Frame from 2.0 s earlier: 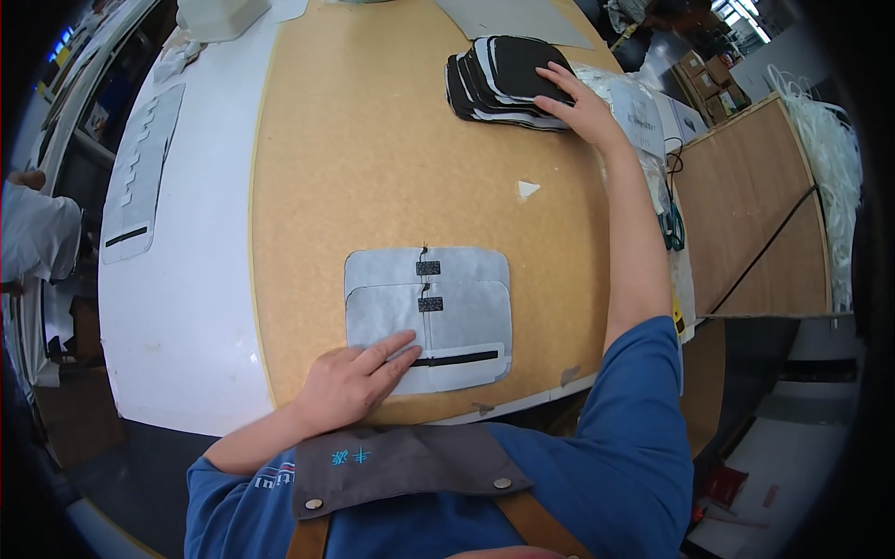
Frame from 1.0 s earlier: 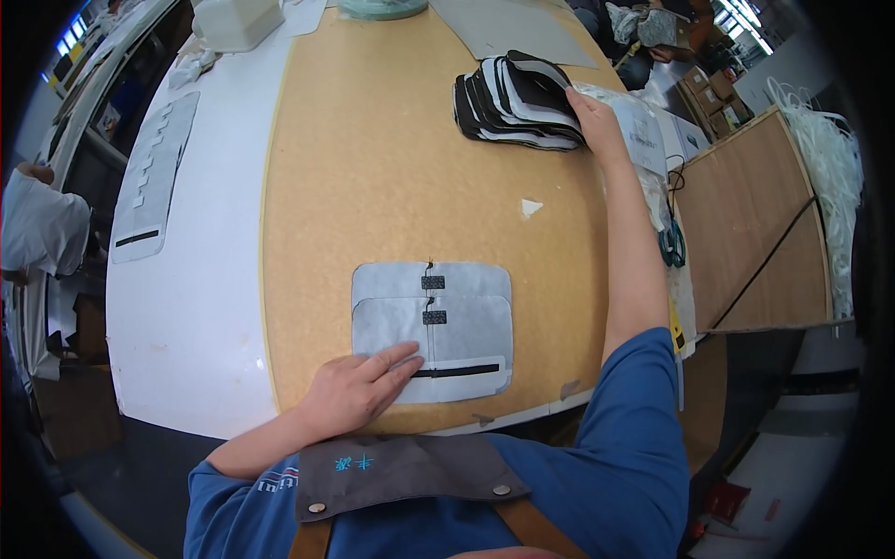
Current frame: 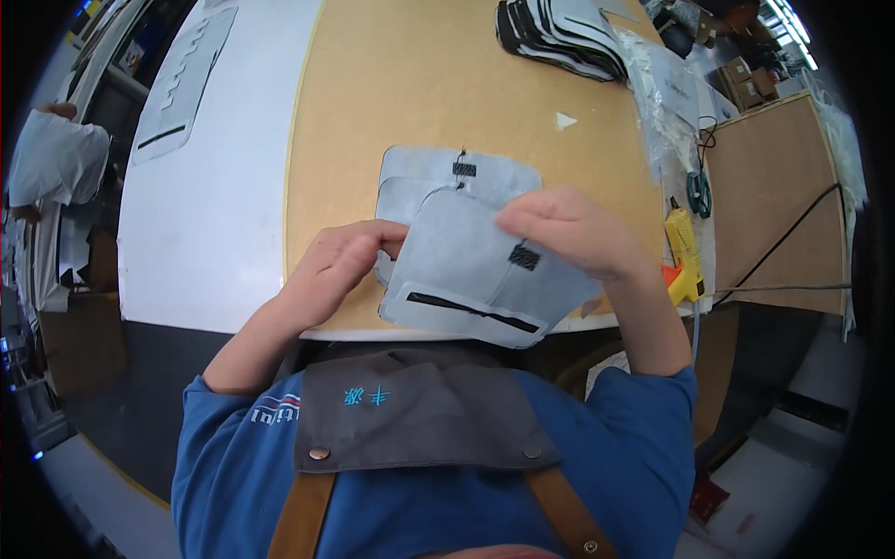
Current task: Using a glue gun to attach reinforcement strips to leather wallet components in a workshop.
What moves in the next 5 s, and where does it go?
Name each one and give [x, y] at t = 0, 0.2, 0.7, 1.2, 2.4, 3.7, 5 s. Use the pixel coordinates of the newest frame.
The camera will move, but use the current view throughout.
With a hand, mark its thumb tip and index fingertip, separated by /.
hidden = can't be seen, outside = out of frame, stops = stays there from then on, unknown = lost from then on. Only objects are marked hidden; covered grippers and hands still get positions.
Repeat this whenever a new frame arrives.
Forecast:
grey wallet panel with black slot: [482, 270] [452, 289] [453, 270] [454, 273] [462, 252] stops
grey wallet panel with black slot: [406, 196] [406, 196] [406, 196] [456, 201] [460, 186] stops
yellow hot glue gun: [684, 254] [684, 254] [684, 254] [684, 254] [684, 254] [662, 257] [542, 269]
left hand: [393, 243]/[406, 234] [391, 259]/[385, 278] [383, 255]/[370, 204] [382, 258]/[380, 213] [429, 275]/[452, 256] [416, 274]/[432, 257] [399, 278]/[407, 259]
right hand: [505, 214]/[501, 232] [481, 272]/[477, 272] [526, 243]/[528, 213] [531, 237]/[541, 201] [623, 236]/[653, 223] [637, 313]/[634, 258] [556, 332]/[551, 286]

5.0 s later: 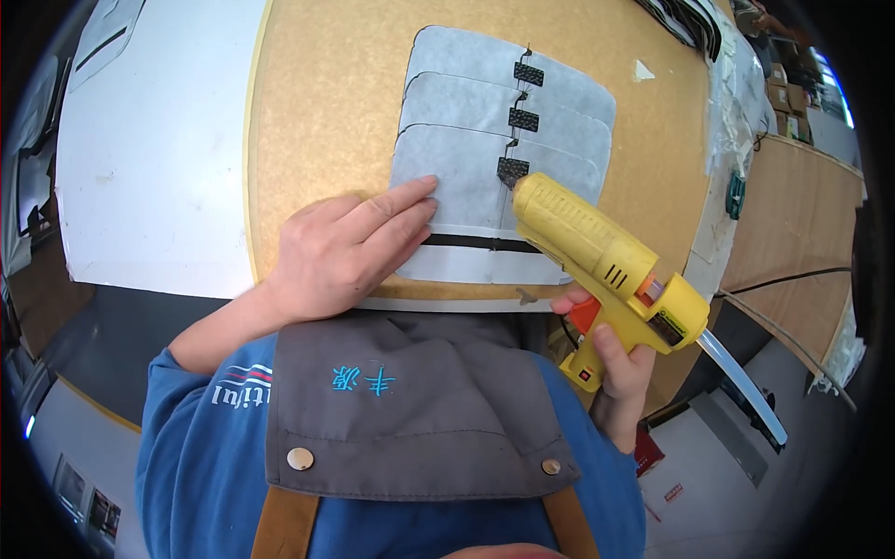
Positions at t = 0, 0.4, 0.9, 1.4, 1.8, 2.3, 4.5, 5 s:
right hand: [593, 333]/[596, 273] [595, 330]/[597, 274] [593, 326]/[598, 271] [593, 319]/[595, 265] [612, 320]/[599, 278] [599, 317]/[600, 264] [605, 317]/[602, 268] unknown

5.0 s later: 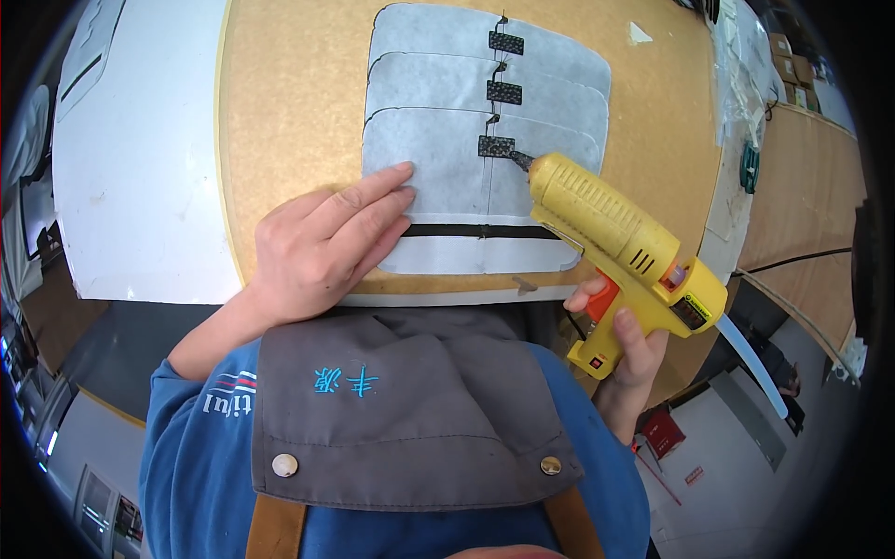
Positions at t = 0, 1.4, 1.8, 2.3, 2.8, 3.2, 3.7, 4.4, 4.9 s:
yellow hot glue gun: hidden [616, 234] [618, 249] [628, 251] [627, 242] [624, 242] [631, 245] [642, 249] [732, 255]

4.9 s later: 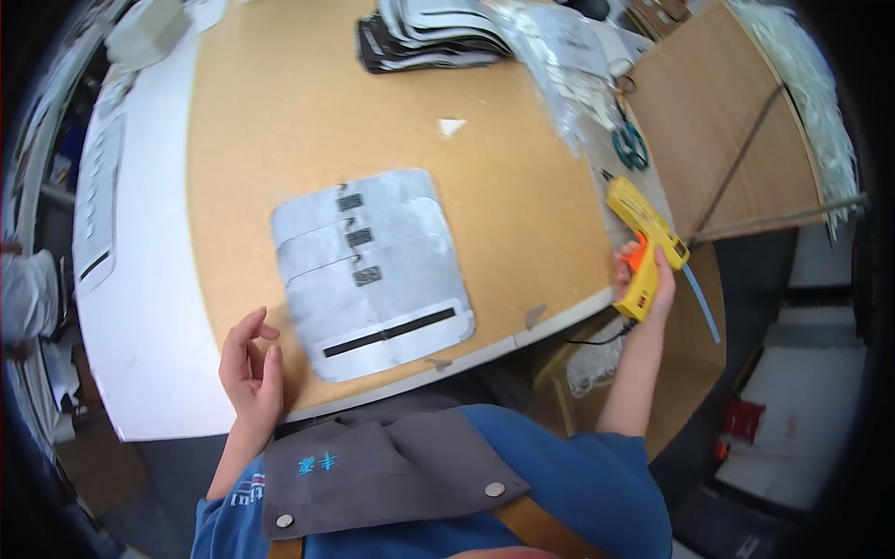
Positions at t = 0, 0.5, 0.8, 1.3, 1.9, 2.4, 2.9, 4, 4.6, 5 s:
yellow hot glue gun: [647, 238] [639, 210] [641, 229] stops
small white reinforcement strip: hidden [305, 381] [318, 388] [342, 372] [372, 351] [369, 354] [373, 352] [377, 351] [377, 331] [385, 269]
left hand: [272, 354]/[260, 314] [308, 352]/[312, 315] [305, 351]/[347, 347] [353, 365]/[372, 331] [366, 355]/[364, 355] [377, 359]/[365, 350] [367, 361]/[370, 351] [362, 347]/[374, 360] [370, 337]/[368, 345] [356, 297]/[353, 285]
right hand: [663, 246]/[638, 239] [641, 236]/[639, 230] [608, 233]/[611, 243] [367, 391]/[359, 377] [388, 348]/[385, 340] [392, 357]/[374, 342] [385, 353]/[378, 336] [399, 340]/[391, 337] [391, 330]/[397, 328] [402, 267]/[409, 268]

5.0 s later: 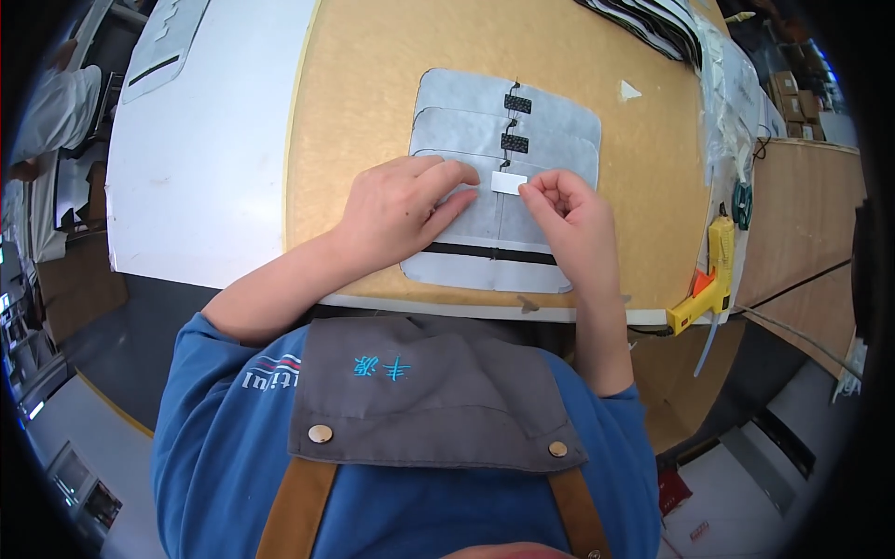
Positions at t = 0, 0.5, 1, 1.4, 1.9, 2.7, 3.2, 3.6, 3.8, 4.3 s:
small white reinforcement strip: hidden hidden hidden hidden hidden hidden hidden [482, 257] [487, 260] [465, 231]
left hand: [468, 197]/[473, 184] [467, 204]/[501, 183] [465, 205]/[503, 183] [464, 204]/[499, 184] [460, 209]/[497, 189] [468, 216]/[502, 192] [439, 214]/[467, 164] [478, 263]/[484, 248] [477, 255]/[478, 248] [468, 220]/[462, 226]
right hand: [526, 190]/[530, 194] [525, 192]/[531, 197] [515, 234]/[526, 197] [511, 233]/[520, 189] [513, 237]/[517, 199] [511, 235]/[519, 199] [517, 235]/[538, 206] [485, 269]/[499, 260] [493, 269]/[499, 261] [702, 278]/[714, 287]

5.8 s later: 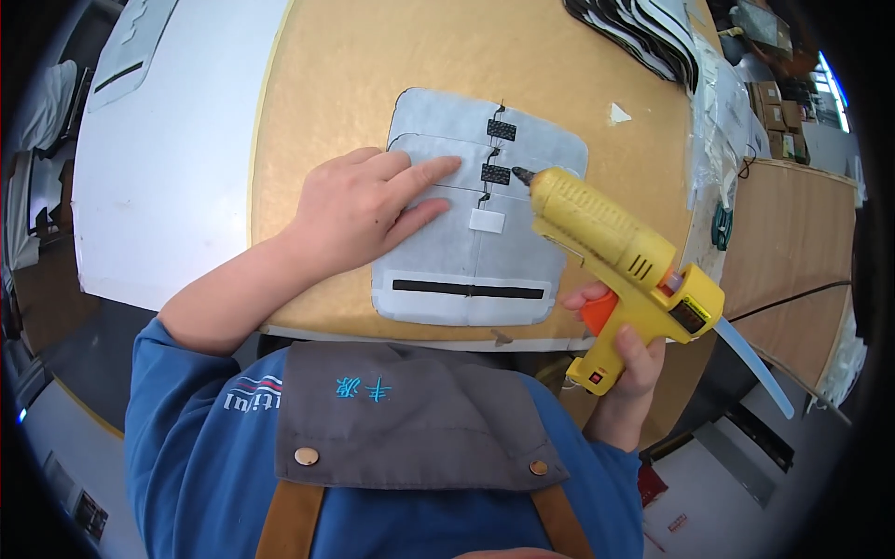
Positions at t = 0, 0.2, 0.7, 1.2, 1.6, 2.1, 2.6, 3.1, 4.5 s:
yellow hot glue gun: [625, 261] [607, 254] [599, 256] [601, 253] [602, 249] [611, 251] [612, 252] [601, 244] [612, 260]
right hand: [622, 336]/[604, 275] [602, 324]/[595, 267] [593, 322]/[590, 264] [595, 318]/[593, 263] [596, 313]/[593, 258] [606, 311]/[602, 261] [608, 311]/[606, 260] [595, 307]/[588, 254] [608, 317]/[600, 270]

